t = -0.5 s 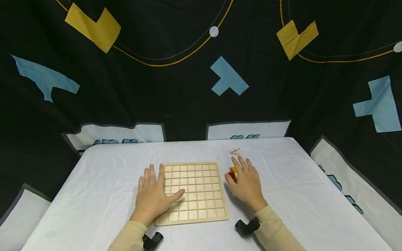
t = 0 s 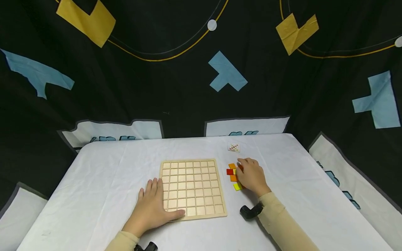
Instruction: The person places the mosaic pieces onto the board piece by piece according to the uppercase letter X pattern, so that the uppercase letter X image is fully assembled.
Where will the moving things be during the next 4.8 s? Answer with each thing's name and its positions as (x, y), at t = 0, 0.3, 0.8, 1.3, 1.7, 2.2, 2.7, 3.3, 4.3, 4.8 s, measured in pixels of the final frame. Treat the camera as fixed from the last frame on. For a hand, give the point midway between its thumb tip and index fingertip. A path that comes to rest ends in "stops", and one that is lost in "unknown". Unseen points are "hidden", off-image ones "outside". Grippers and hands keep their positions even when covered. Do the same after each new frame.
wooden grid board: (191, 188) (191, 188) (194, 183) (197, 179) stops
orange square tile: (232, 166) (232, 166) (233, 165) (227, 160) (213, 160) (209, 161) stops
orange square tile: hidden hidden hidden hidden (241, 167) (241, 167) (241, 167) hidden (221, 162) (204, 167)
right hand: (232, 163) (230, 163) (227, 164) (222, 160) (209, 159) (204, 160) (203, 163) (229, 161) (215, 161) (197, 166)

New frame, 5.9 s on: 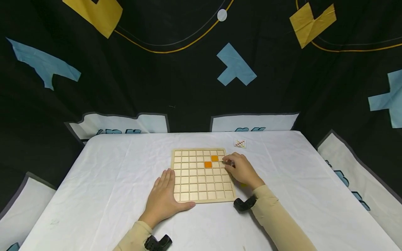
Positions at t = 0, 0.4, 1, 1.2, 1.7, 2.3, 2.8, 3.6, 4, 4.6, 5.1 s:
red square tile: (236, 168) (236, 168) (236, 167) (235, 164) (225, 163) (203, 169) (201, 170) stops
right hand: (218, 163) (234, 164) (231, 166) (230, 164) (220, 162) (199, 167) (196, 170) (195, 168) (195, 169) (195, 170) (201, 168)

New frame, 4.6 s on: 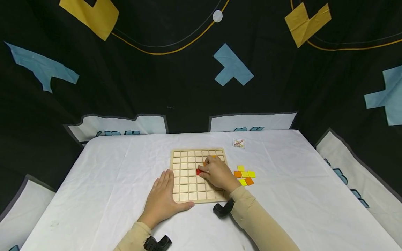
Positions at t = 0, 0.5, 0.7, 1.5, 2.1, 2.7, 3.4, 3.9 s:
orange square tile: (237, 174) (237, 174) (237, 174) (237, 174) (232, 168) (198, 174) (191, 180) (192, 179)
right hand: (194, 170) (200, 169) (208, 166) (231, 169) (226, 168) (193, 174) (186, 179) (201, 179)

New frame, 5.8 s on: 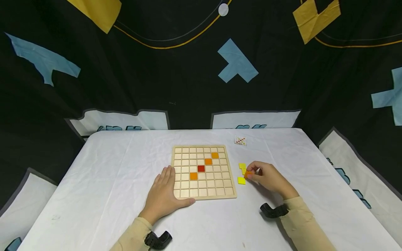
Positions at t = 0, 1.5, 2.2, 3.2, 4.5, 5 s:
orange square tile: (248, 174) (185, 183) stops
yellow square tile: (242, 166) (242, 166) (242, 166) (242, 166) (209, 155) (192, 152)
right hand: (241, 175) (180, 182) (181, 185) (238, 160) (207, 152) (190, 151)

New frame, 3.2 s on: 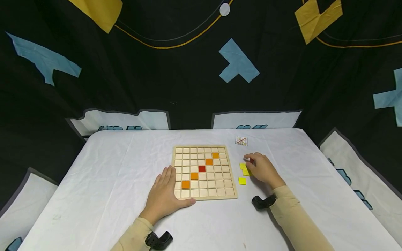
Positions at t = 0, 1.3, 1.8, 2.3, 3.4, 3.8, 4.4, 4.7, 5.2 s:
yellow square tile: (243, 166) (210, 155) (193, 153) (186, 155) stops
yellow square tile: hidden hidden hidden hidden hidden hidden (253, 172) (253, 171) (246, 163)
right hand: (238, 160) (208, 152) (191, 151) (184, 153) (209, 159) (234, 164) (248, 175) (247, 173) (239, 162)

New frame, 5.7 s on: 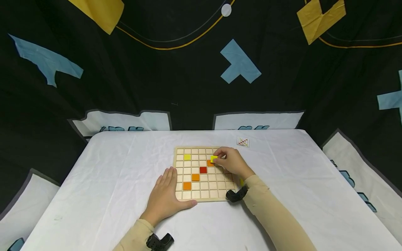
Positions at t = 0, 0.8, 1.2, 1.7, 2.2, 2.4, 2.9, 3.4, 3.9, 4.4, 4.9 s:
yellow square tile: (214, 159) (195, 163) stops
yellow square tile: (247, 175) (247, 175) (247, 175) (247, 175) (247, 175) (248, 175) (239, 171) (215, 175) (212, 177) stops
right hand: (209, 158) (190, 162) (192, 163) (211, 166) (239, 172) (242, 175) (233, 171) (211, 174) (207, 176) (210, 177) (231, 178)

